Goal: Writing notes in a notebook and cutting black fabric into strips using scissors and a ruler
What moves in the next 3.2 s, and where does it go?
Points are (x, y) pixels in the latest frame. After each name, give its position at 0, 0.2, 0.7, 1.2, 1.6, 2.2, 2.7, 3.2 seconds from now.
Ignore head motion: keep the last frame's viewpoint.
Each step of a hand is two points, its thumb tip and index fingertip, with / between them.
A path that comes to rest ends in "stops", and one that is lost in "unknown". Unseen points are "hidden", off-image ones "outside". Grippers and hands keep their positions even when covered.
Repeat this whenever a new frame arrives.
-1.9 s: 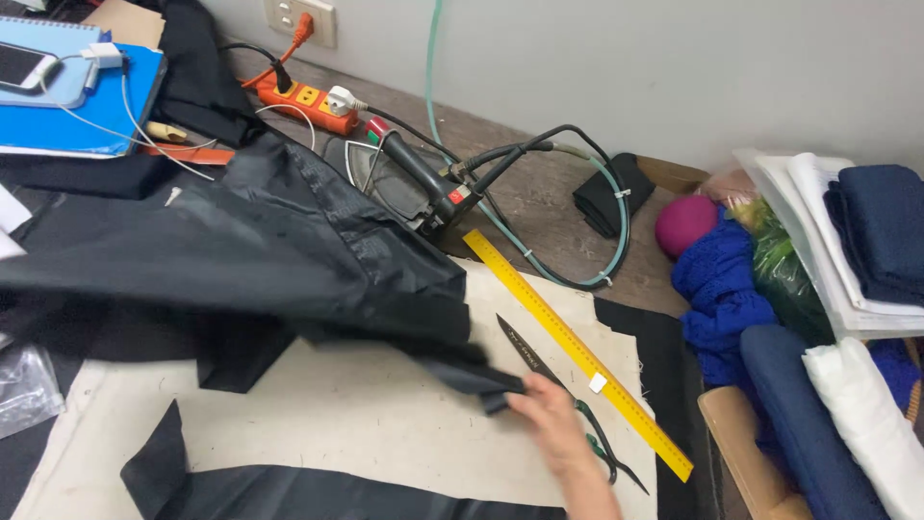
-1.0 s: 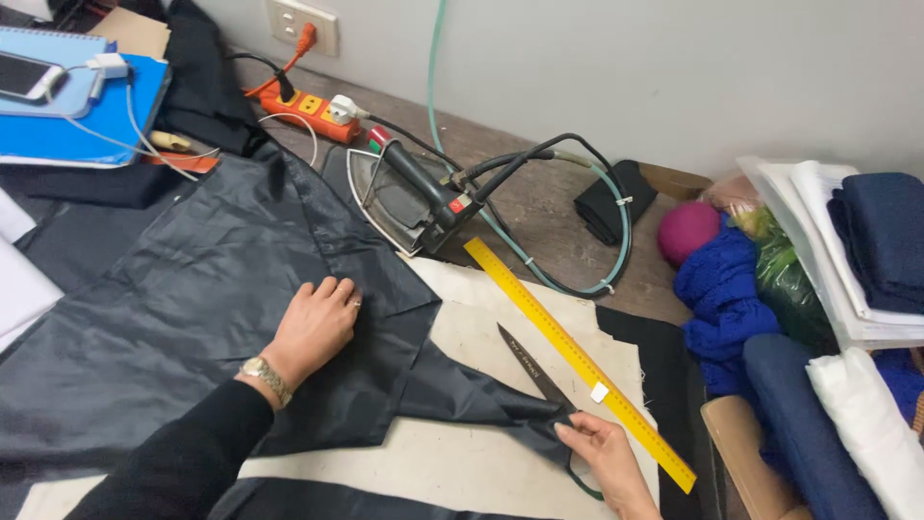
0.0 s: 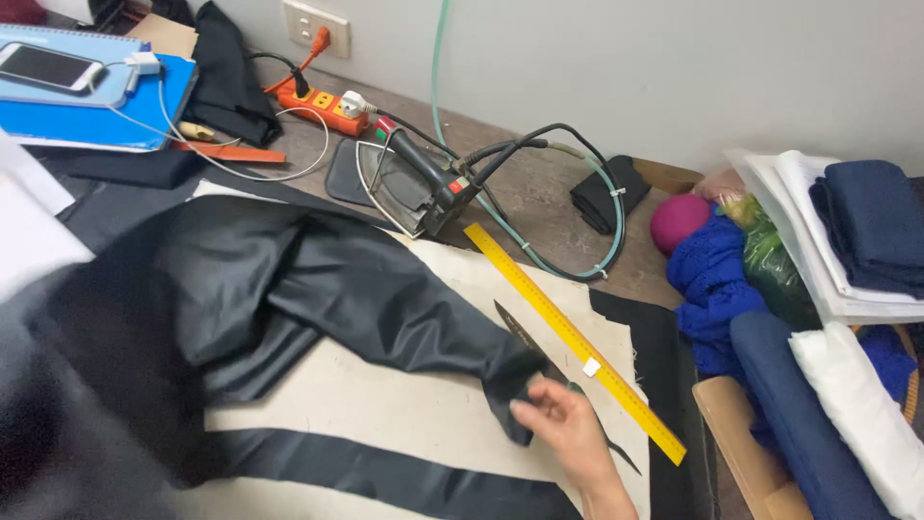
large black fabric piece: (231, 311) (264, 361) (295, 381) (292, 375) stops
right hand: (513, 409)/(526, 405) (511, 401)/(516, 389) (480, 437)/(481, 435) (466, 448)/(459, 453) (471, 459)/(470, 444) (480, 435)/(479, 440) (469, 447)/(462, 449) (477, 438)/(486, 453)

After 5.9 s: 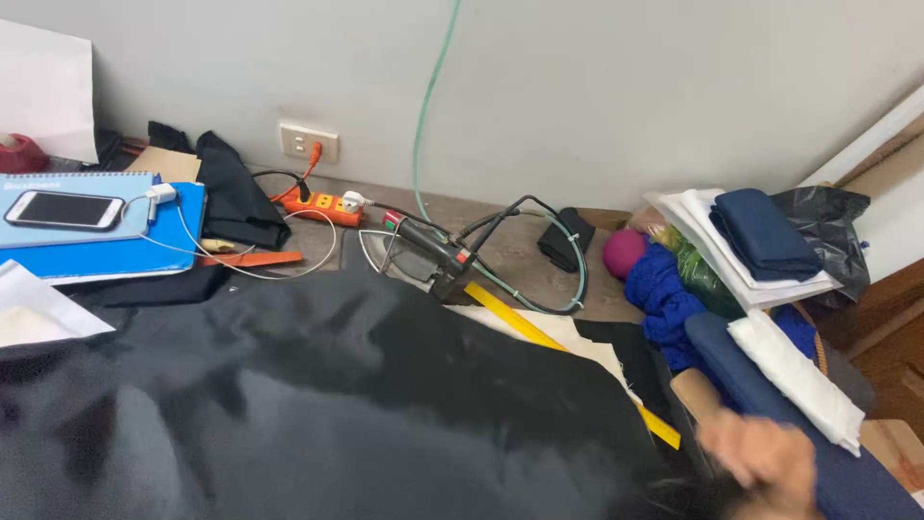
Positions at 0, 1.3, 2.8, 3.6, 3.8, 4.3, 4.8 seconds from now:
large black fabric piece: (332, 404) (401, 428) (354, 373) (434, 357) (437, 350) (434, 354) (390, 344)
right hand: (778, 477)/(754, 475) (422, 324)/(426, 289) (702, 315)/(716, 298) (455, 308)/(465, 318) (469, 308)/(465, 315) (503, 296)/(509, 291) (458, 218)/(467, 220)

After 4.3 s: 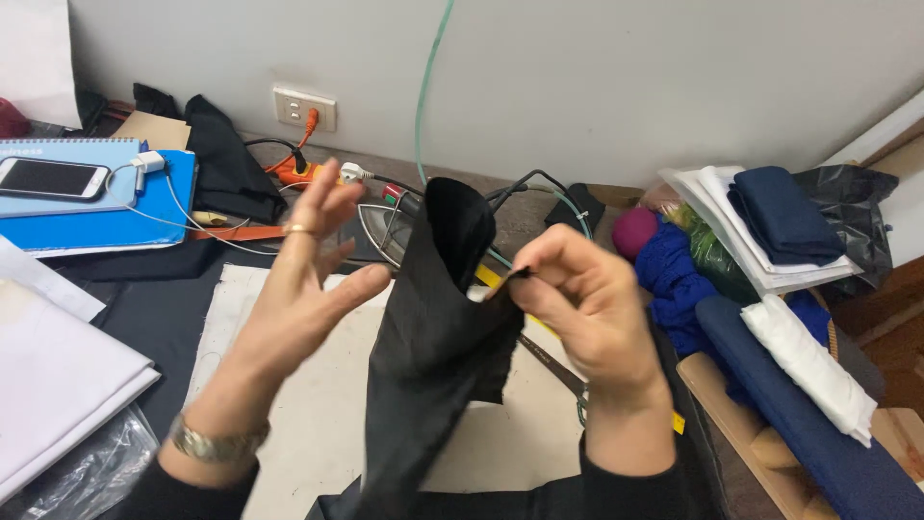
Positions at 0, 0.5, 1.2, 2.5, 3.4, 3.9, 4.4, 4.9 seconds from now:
large black fabric piece: (433, 347) (388, 331) (362, 394) (350, 382) (358, 396) (617, 277) (599, 219) (599, 219)
black fabric strip: (469, 507) (469, 507) (469, 507) hidden hidden hidden hidden outside
left hand: (382, 277)/(347, 178) (309, 241)/(312, 233) (428, 505)/(426, 466) (379, 462)/(389, 416) (339, 434)/(352, 453) unknown
right hand: (511, 286)/(517, 280) (461, 196)/(472, 198) (499, 409)/(502, 410) (410, 357)/(383, 366) (363, 372)/(362, 368) (613, 270)/(618, 268) (630, 267)/(629, 262) (573, 496)/(573, 475)

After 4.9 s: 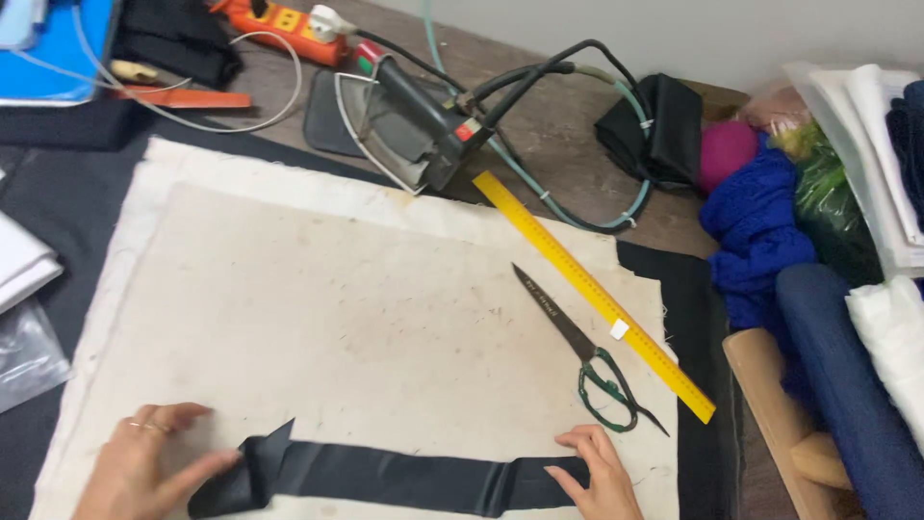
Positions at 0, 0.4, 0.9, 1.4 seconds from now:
black fabric strip: (397, 480) (345, 379) (313, 323) (304, 322)
left hand: (229, 463)/(207, 415) (152, 336)/(154, 323) (209, 241)/(180, 199) outside
right hand: (551, 467)/(556, 445) (513, 450)/(524, 447) (536, 372)/(542, 347) (595, 391)/(595, 337)

